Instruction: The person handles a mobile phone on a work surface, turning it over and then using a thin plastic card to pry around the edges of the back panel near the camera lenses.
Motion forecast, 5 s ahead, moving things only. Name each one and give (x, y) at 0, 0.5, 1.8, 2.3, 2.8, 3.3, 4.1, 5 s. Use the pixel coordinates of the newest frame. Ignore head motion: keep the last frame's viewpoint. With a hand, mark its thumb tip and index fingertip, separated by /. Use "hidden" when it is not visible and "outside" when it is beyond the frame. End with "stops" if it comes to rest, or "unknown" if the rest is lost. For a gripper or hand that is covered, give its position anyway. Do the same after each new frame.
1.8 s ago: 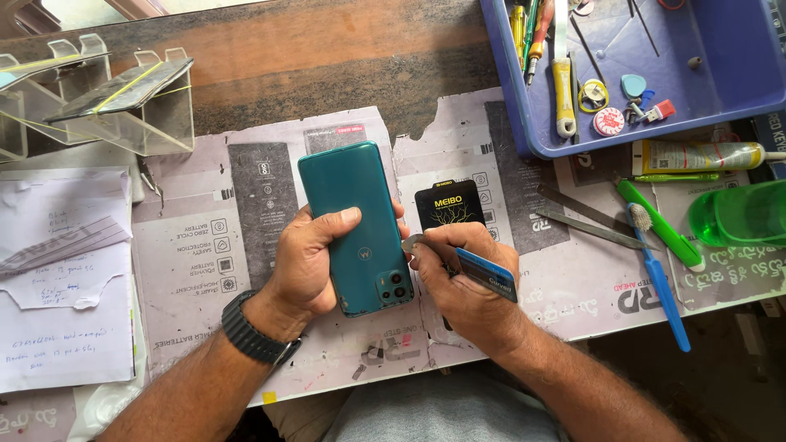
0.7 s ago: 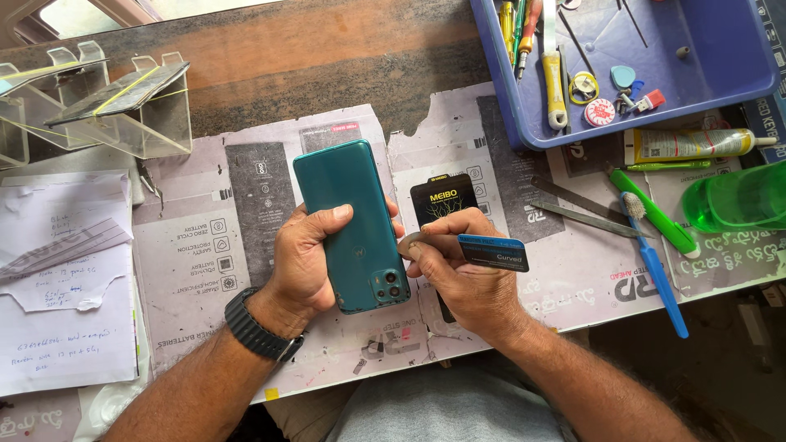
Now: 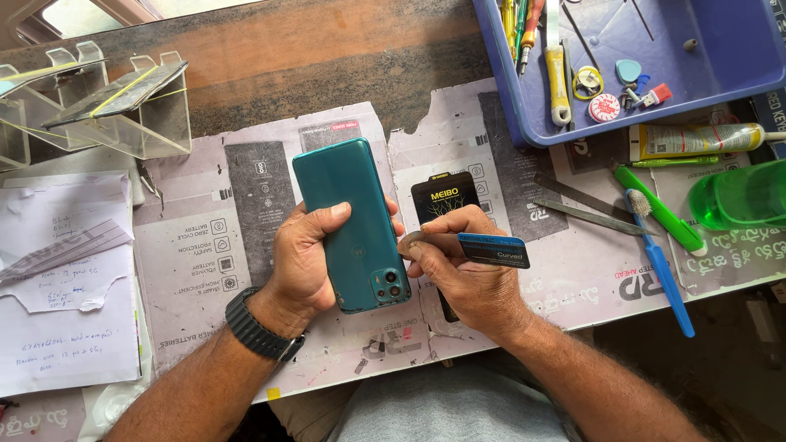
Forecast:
right hand: (420, 248)/(427, 232) (421, 250)/(426, 232) (420, 254)/(425, 238) (419, 255)/(426, 238) (423, 254)/(427, 238) (417, 252)/(427, 239) (419, 253)/(429, 243) (419, 269)/(419, 250)

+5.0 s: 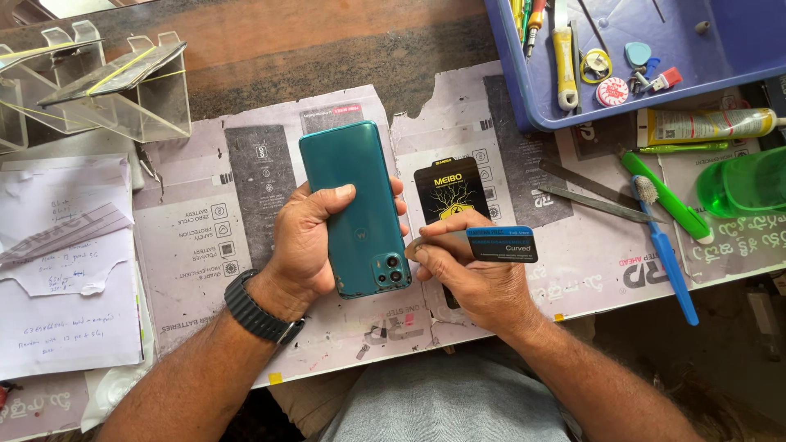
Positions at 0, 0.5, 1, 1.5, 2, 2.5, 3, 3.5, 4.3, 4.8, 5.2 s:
teal smartphone: (355, 210) (353, 210) (341, 195) (356, 210) (352, 205) (350, 207) (350, 206) (352, 209) (335, 190) (350, 165) (393, 279)
thin pry card with blue and black label: (474, 244) (474, 246) (464, 261) (476, 241) (472, 250) (472, 248) (471, 256) (471, 258) (478, 255) (469, 203) (467, 238)
left hand: (349, 189)/(381, 177) (347, 189)/(380, 175) (336, 177)/(367, 159) (351, 194)/(383, 175) (346, 189)/(379, 172) (344, 189)/(376, 172) (344, 187)/(375, 171) (348, 189)/(377, 172) (299, 161)/(357, 145) (276, 161)/(336, 114) (389, 293)/(404, 261)
right hand: (426, 253)/(426, 233) (426, 256)/(426, 236) (421, 269)/(418, 251) (425, 251)/(430, 226) (420, 255)/(421, 236) (424, 255)/(425, 236) (420, 258)/(421, 242) (420, 260)/(421, 248) (431, 257)/(426, 263) (433, 204)/(424, 217) (437, 255)/(440, 253)

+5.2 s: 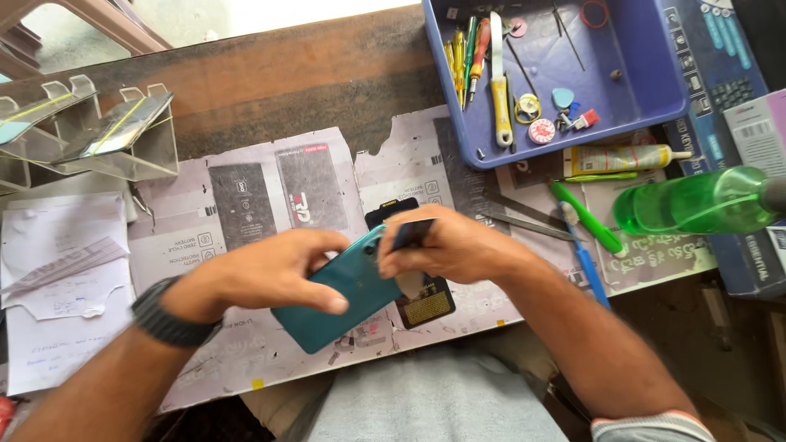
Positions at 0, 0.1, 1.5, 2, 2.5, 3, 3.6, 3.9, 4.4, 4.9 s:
thin pry card with blue and black label: (411, 252) (398, 247) (442, 237) (439, 241) (407, 254) (400, 257) (396, 258) (414, 242) (413, 246) (406, 245)
left hand: (340, 306)/(357, 274) (354, 299)/(368, 269) (350, 264)/(334, 223) (354, 264)/(336, 224) (358, 267)/(334, 225) (359, 269)/(333, 226) (356, 268)/(332, 226) (356, 269)/(335, 229) (357, 269)/(335, 229) (358, 276)/(342, 231)
right hand: (383, 269)/(387, 266) (373, 266)/(377, 262) (391, 238)/(405, 208) (386, 235)/(400, 210) (370, 226)/(379, 211) (372, 228)/(373, 214) (369, 229)/(367, 213) (378, 226)/(380, 212) (377, 229)/(380, 213) (371, 233)/(371, 216)

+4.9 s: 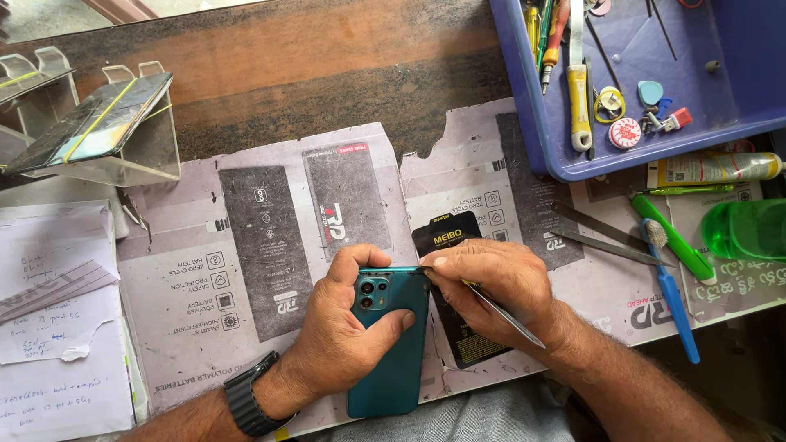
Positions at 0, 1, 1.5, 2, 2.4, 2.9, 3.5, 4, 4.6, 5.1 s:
teal smartphone: (388, 341) (384, 349) (378, 351) (375, 353) (370, 353) (369, 354) (375, 352) stops
thin pry card with blue and black label: (481, 298) (475, 325) (476, 332) (457, 335) (443, 330) (441, 326) (459, 325) (466, 326) (439, 332) (467, 325)
left hand: (409, 318)/(389, 265) (409, 324)/(393, 270) (408, 331)/(395, 274) (407, 334)/(395, 267) (403, 334)/(394, 250) (403, 335)/(393, 249) (407, 334)/(398, 255) (408, 331)/(394, 251) stops
right hand: (432, 276)/(442, 264) (425, 289)/(429, 283) (424, 292)/(428, 289) (407, 294)/(408, 292) (390, 291)/(392, 288) (385, 289)/(387, 286) (404, 293)/(408, 288) (415, 292)/(417, 289) (384, 302)/(389, 290) (416, 290)/(421, 288)

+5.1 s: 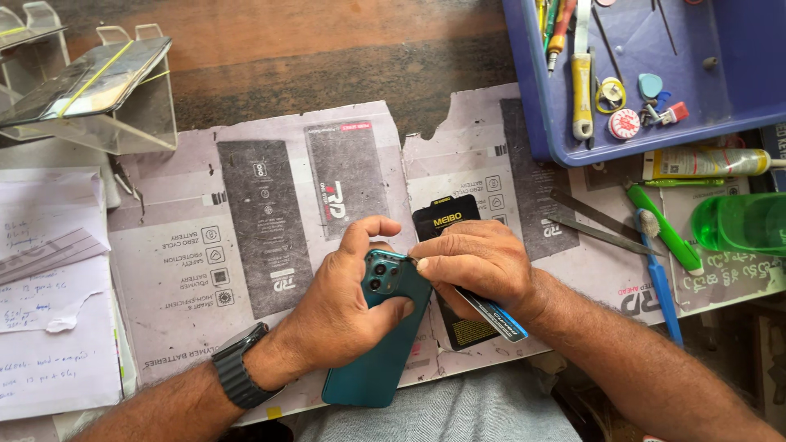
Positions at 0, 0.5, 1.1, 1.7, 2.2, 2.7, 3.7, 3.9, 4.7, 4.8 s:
teal smartphone: (378, 329) (383, 328) (385, 324) stops
thin pry card with blue and black label: (472, 302) (489, 296) (498, 283) (509, 267) (512, 263) (512, 265) (515, 268) (516, 272) (504, 289) (502, 292)
left hand: (409, 308)/(398, 227) (409, 304)/(398, 230) (409, 301)/(395, 227) (410, 299)/(401, 247) (401, 302)/(411, 239) (405, 305)/(408, 247) (406, 304)/(403, 248) (407, 306)/(405, 249) stops
right hand: (420, 268)/(428, 264) (437, 265)/(443, 259) (443, 258)/(457, 253) (449, 259)/(467, 244) (457, 258)/(467, 240) (457, 255)/(470, 242) (457, 257)/(474, 239) (461, 254)/(478, 239) (460, 264)/(460, 245) (457, 270)/(457, 247)

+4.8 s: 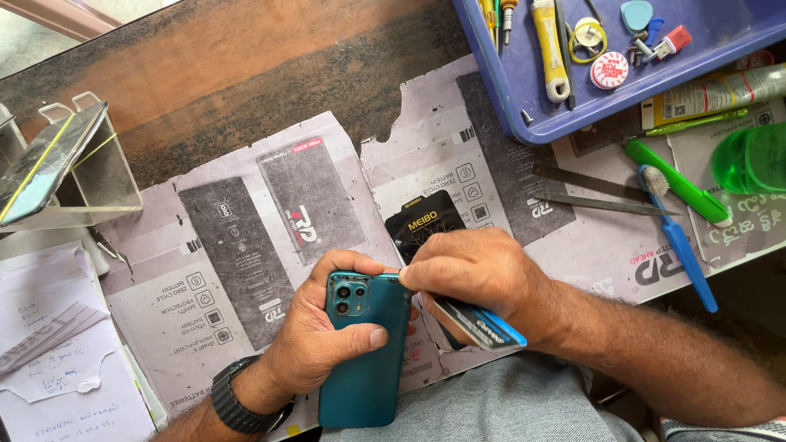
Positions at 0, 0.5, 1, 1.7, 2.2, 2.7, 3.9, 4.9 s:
thin pry card with blue and black label: (467, 317) (471, 312) (475, 304) (467, 301) (477, 317) (479, 311) (482, 306) (481, 298)
right hand: (421, 293)/(407, 278) (420, 295)/(410, 275) (424, 280)/(417, 270) (412, 280)/(409, 269) (416, 286)/(414, 276) (420, 283)/(418, 274) (422, 281)/(422, 270) (423, 277)/(429, 267)

